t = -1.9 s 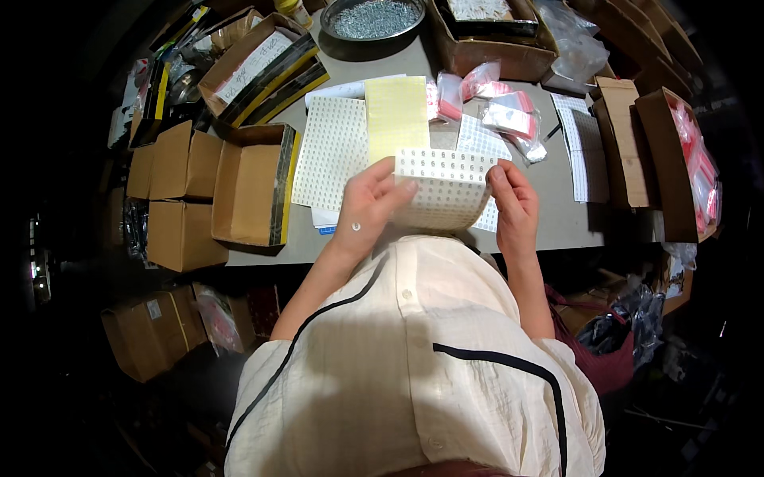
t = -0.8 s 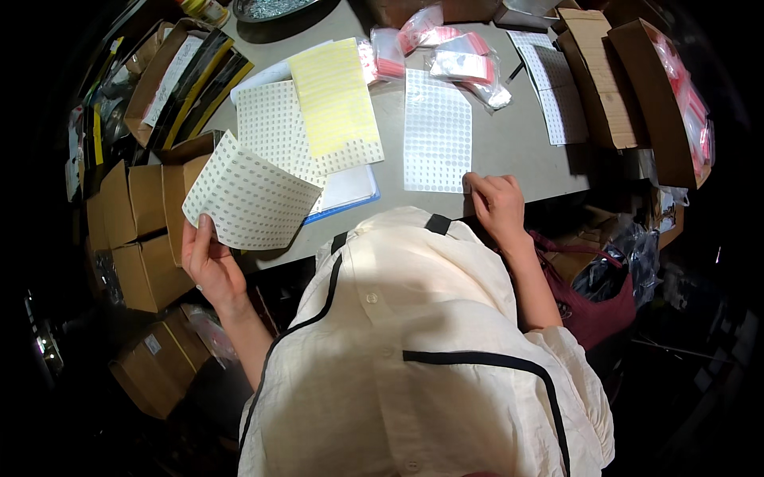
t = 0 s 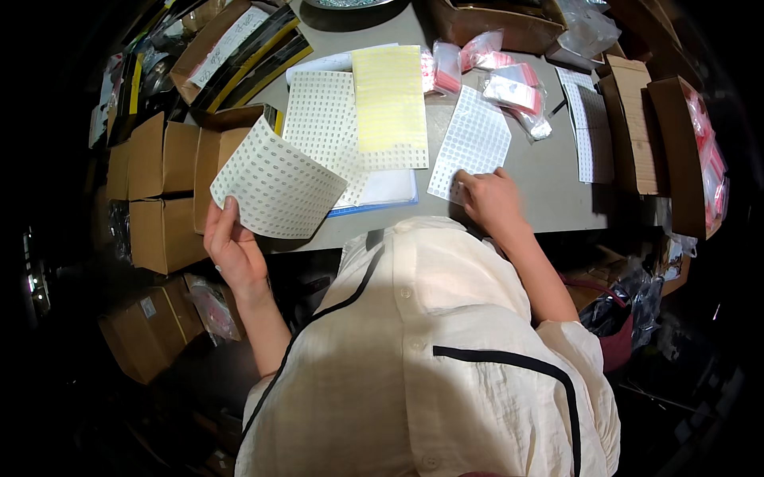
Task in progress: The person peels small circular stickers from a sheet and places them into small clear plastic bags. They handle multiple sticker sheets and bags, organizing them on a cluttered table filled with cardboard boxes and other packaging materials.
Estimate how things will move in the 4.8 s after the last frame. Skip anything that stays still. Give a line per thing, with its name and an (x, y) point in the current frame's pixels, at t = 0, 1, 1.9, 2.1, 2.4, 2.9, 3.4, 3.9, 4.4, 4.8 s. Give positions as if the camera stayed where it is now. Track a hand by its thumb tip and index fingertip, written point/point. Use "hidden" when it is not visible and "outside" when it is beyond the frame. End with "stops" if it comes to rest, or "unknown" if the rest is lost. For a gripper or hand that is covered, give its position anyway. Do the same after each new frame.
cream sticker sheet: (277, 182) (295, 189) (330, 188) (345, 189) (357, 190) (359, 190) (360, 187) (363, 196) (378, 204) (386, 212)
left hand: (224, 199)/(228, 178) (254, 199)/(259, 178) (292, 185)/(295, 164) (310, 186)/(312, 167) (329, 187)/(334, 167) (338, 191)/(343, 170) (342, 193)/(347, 174) (358, 195)/(362, 174) (366, 196)/(372, 192) (372, 203)/(369, 204)
right hand: (470, 198)/(461, 181) (429, 174)/(414, 159) (442, 154)/(418, 155) (435, 152)/(413, 147) (405, 160)/(376, 145) (395, 184)/(359, 167) (388, 196)/(356, 180) (385, 191)/(369, 164) (387, 191)/(381, 174) (402, 198)/(395, 186)

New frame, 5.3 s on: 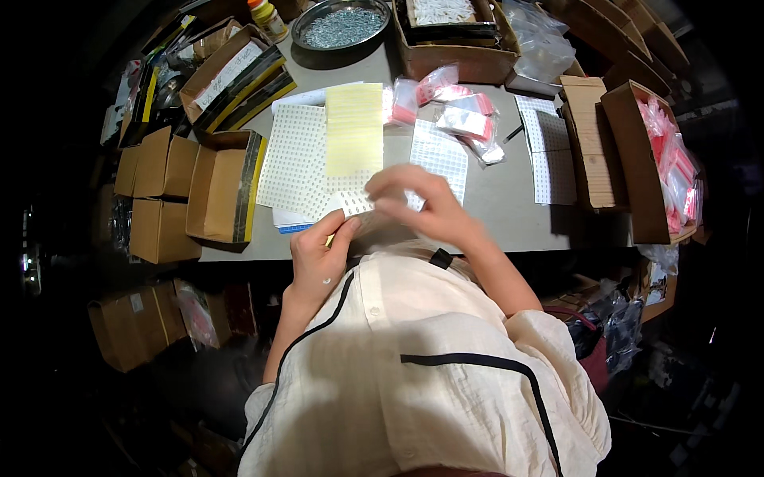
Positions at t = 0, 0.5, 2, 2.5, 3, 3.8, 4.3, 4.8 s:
cream sticker sheet: (368, 217) (349, 204) (292, 198) stops
bluish-white sticker sheet: (438, 157) (438, 157) (423, 190) (391, 113) (341, 109) (343, 116) stops
stack of small clear zip bags with red strips: (464, 123) (466, 121) (464, 157) (511, 207) (481, 203) (438, 192) (433, 185) (413, 177)
left hand: (350, 220)/(346, 223) (319, 200)/(311, 178) (418, 245)/(434, 206) (339, 138)/(349, 111) (367, 177)/(370, 129) (406, 181)/(401, 178) (418, 190)/(416, 200) (412, 179)/(404, 190)
right hand: (385, 201)/(380, 188) (483, 132)/(496, 127) (502, 158)/(498, 157) (543, 219)/(541, 218) (510, 209)/(505, 207) (437, 195)/(444, 197) (445, 173)/(449, 180) (419, 183)/(423, 179)

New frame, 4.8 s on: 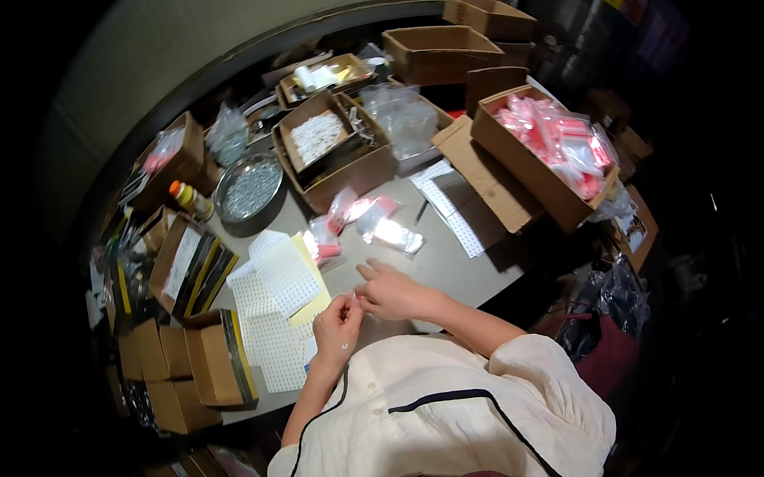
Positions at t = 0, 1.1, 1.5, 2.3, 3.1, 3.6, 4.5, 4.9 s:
stack of small clear zip bags with red strips: (357, 298) (362, 265) (366, 269) (370, 278) (371, 288) (373, 289) (369, 296) (363, 290)
clear plastic outer wrapper: hidden hidden hidden hidden (365, 283) (368, 288) (365, 294) (352, 293)
left hand: (355, 302)/(355, 312) (359, 271)/(353, 255) (367, 273)/(354, 256) (367, 279)/(359, 264) (361, 286)/(366, 281) (367, 292)/(349, 284) (367, 295)/(346, 285) (339, 304)/(340, 293)
right hand: (362, 302)/(365, 296) (396, 263)/(388, 259) (397, 263)/(390, 269) (394, 271)/(380, 270) (401, 275)/(386, 271) (390, 289)/(376, 280) (381, 294)/(364, 284) (381, 283)/(360, 258)

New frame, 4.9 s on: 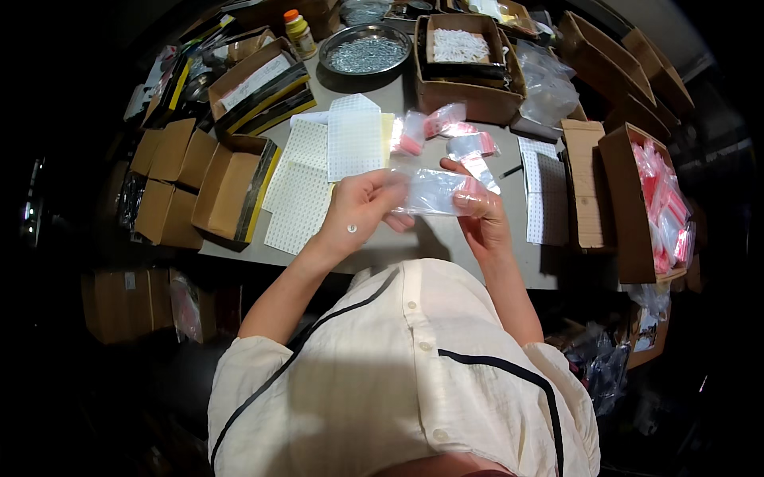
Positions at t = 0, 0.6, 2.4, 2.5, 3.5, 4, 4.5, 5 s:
clear plastic outer wrapper: (420, 192) (253, 223) hidden hidden hidden hidden hidden hidden
round lidded container in a plastic bag: hidden hidden (666, 270) (666, 270) (666, 270) (652, 259) (658, 261) (663, 264)
left hand: (403, 193)/(409, 185) (245, 262)/(242, 251) (422, 214)/(426, 181) (422, 214)/(427, 182) (415, 214)/(423, 187) (407, 213)/(415, 187) unknown
right hand: (456, 201)/(444, 168) (442, 188)/(436, 181) (455, 230)/(469, 205) (460, 234)/(475, 212) (558, 295)/(552, 285) (657, 281)/(652, 286) stops

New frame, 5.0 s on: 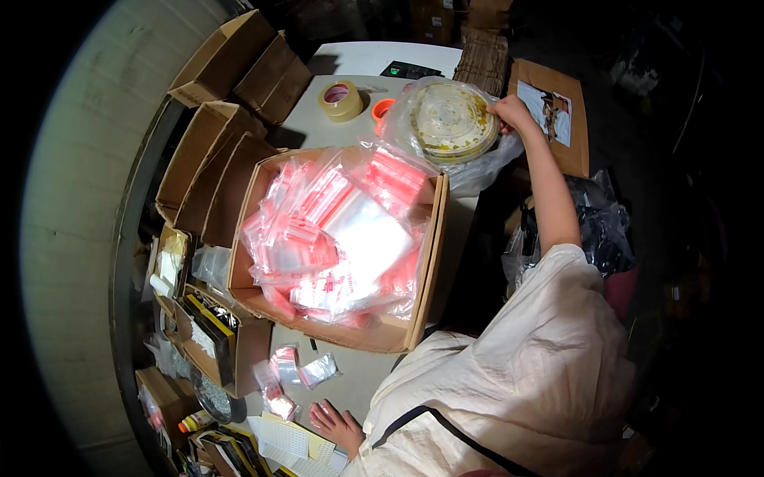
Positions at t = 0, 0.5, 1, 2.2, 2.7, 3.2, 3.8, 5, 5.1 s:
round lidded container in a plastic bag: (454, 119) (453, 119) (469, 140) stops
left hand: (343, 411)/(323, 402) (344, 412)/(323, 402) (344, 411)/(324, 401) (351, 399)/(327, 390) (354, 396)/(327, 388) (344, 400)/(318, 391) stops
right hand: (487, 107)/(493, 117) (486, 107)/(492, 116) (521, 102)/(517, 98) (455, 311)/(448, 301) (483, 238)/(464, 230) (468, 245)/(447, 249) (480, 223)/(474, 221) (476, 173)/(475, 182) (472, 157)/(478, 154)

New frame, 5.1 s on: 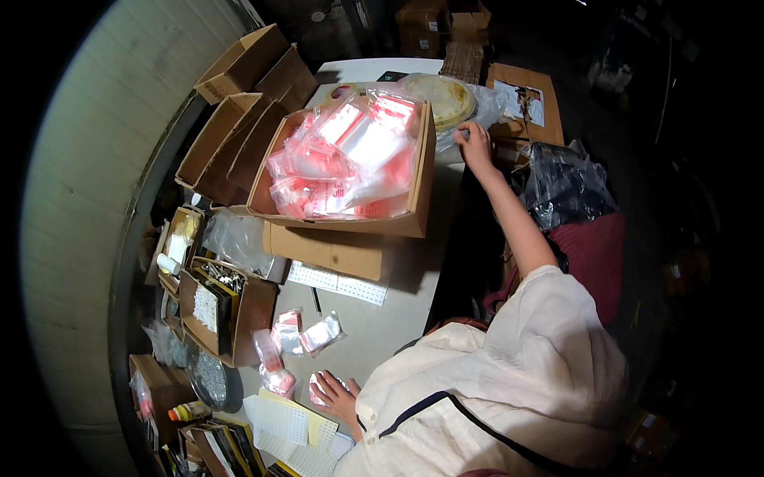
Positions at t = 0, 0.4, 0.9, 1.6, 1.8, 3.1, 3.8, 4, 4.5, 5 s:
left hand: (347, 380)/(322, 372) (346, 385)/(321, 375) (347, 384)/(321, 376) (351, 379)/(325, 370) (352, 379)/(328, 369) (331, 387)/(313, 383) (331, 372)/(307, 374) (331, 380)/(308, 379) (366, 393)/(357, 377) (368, 392)/(357, 374)
right hand: (454, 129)/(460, 128) (448, 122)/(462, 108) (455, 128)/(469, 116) (387, 294)/(395, 302) (345, 322)/(367, 333) (336, 375)/(340, 368) (343, 400)/(339, 399) (340, 375)/(334, 373) (350, 361)/(343, 359) (349, 362)/(343, 355)

